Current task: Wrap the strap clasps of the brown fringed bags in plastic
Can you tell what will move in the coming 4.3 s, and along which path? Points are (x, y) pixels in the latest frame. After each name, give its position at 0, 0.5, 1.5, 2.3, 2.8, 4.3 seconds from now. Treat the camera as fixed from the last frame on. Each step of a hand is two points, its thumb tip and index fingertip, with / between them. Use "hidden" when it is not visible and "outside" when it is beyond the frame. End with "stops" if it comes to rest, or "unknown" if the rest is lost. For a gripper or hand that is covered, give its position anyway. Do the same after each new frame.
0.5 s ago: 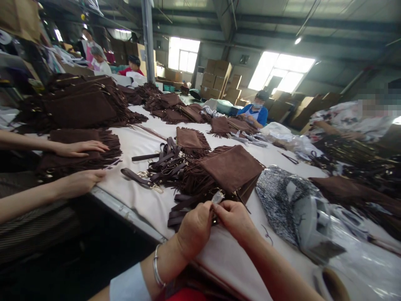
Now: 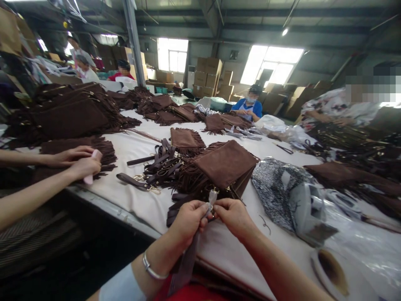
brown fringed bag with wrist strap: (224, 165) (227, 166) (224, 167) (228, 166) (232, 168) (236, 167)
dark brown wrist strap: (259, 237) (259, 237) (259, 237) (259, 237) (259, 237) (252, 231)
left hand: (211, 204)/(210, 210) (211, 212)/(213, 217) (211, 213)/(213, 217) (220, 224)/(224, 218) (218, 207)/(215, 216) (234, 209)/(233, 207)
right hand: (215, 208)/(208, 210) (211, 212)/(210, 214) (215, 216)/(214, 222) (219, 215)/(218, 223) (229, 223)/(223, 224) (273, 244)/(268, 236)

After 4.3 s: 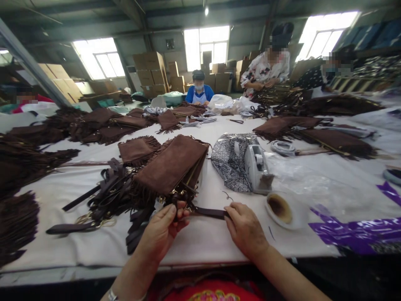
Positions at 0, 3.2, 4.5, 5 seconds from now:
brown fringed bag with wrist strap: (171, 165) hidden (160, 169) (158, 169)
small clear plastic sheet: hidden (314, 193) (190, 218) (188, 232)
dark brown wrist strap: (213, 213) (201, 248) stops
right hand: (229, 216)/(225, 212) (308, 196)/(310, 206) (190, 208)/(198, 216) (191, 224)/(193, 232)

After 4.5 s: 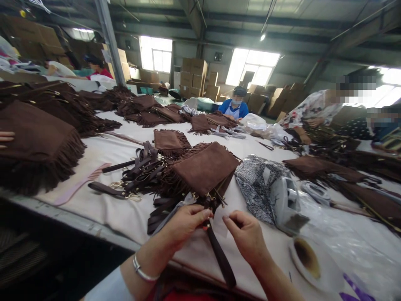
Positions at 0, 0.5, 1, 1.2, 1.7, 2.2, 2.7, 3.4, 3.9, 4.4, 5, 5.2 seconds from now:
small clear plastic sheet: (220, 224) (216, 237) (216, 237) (211, 232) (212, 214) (210, 216) (204, 215) (200, 209) (201, 205) (203, 200) (204, 206) (204, 207)
left hand: (214, 212)/(214, 217) (219, 209)/(219, 220) (215, 210)/(215, 218) (208, 214)/(210, 217) (211, 207)/(213, 211) (207, 207)/(210, 212) (206, 207)/(206, 215) (204, 212)/(206, 215) (203, 209)/(204, 214) (207, 206)/(207, 213) (208, 209)/(209, 213) (210, 206)/(210, 207)
right hand: (223, 215)/(228, 227) (220, 231)/(219, 240) (218, 224)/(217, 233) (215, 217)/(213, 226) (214, 201)/(211, 206) (206, 194)/(206, 201) (216, 204)/(210, 200) (204, 204)/(199, 209) (236, 203)/(231, 204) (322, 205)/(318, 208) (210, 203)/(206, 199) (209, 200)/(206, 204)

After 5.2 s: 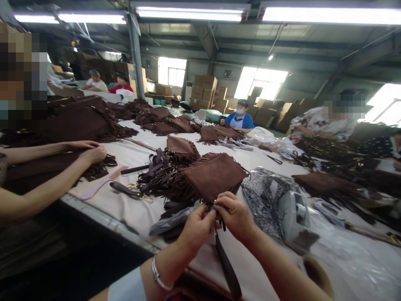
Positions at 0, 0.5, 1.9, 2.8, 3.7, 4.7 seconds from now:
right hand: (218, 206)/(215, 208) (218, 206)/(218, 209) (223, 203)/(218, 206) (219, 209)/(219, 216) (225, 208)/(220, 210) (220, 208)/(221, 217)

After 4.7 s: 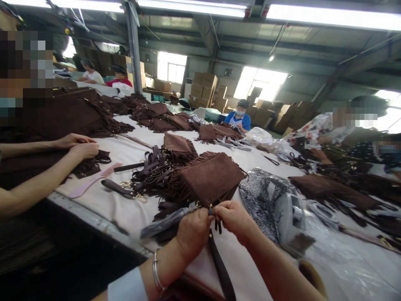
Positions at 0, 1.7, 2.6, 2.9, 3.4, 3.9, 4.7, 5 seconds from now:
right hand: (217, 211)/(218, 220) (312, 248)/(312, 254) (211, 212)/(215, 220) (211, 212)/(214, 220) (215, 217)/(210, 222) (217, 218)/(212, 214) (215, 216)/(209, 221) (213, 215)/(208, 221)

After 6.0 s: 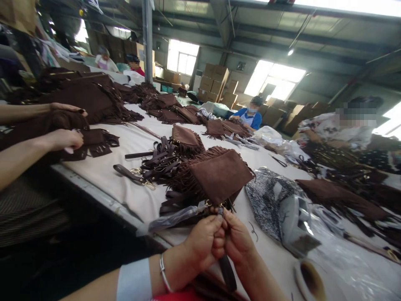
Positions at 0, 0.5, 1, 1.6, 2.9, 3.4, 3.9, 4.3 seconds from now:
brown fringed bag with wrist strap: (222, 176) (219, 175) (216, 174) (215, 174) (217, 189) (247, 108) (229, 127) (229, 127)
dark brown wrist strap: (228, 273) (228, 273) (228, 273) (228, 273) (228, 273) (228, 273) (228, 273) (226, 251)
left hand: (223, 215)/(221, 225) (220, 217)/(217, 224) (222, 218)/(222, 227) (210, 220)/(213, 222) (275, 200)/(277, 209) (286, 120)/(280, 117) (233, 176)/(232, 175) (222, 213)/(219, 219)

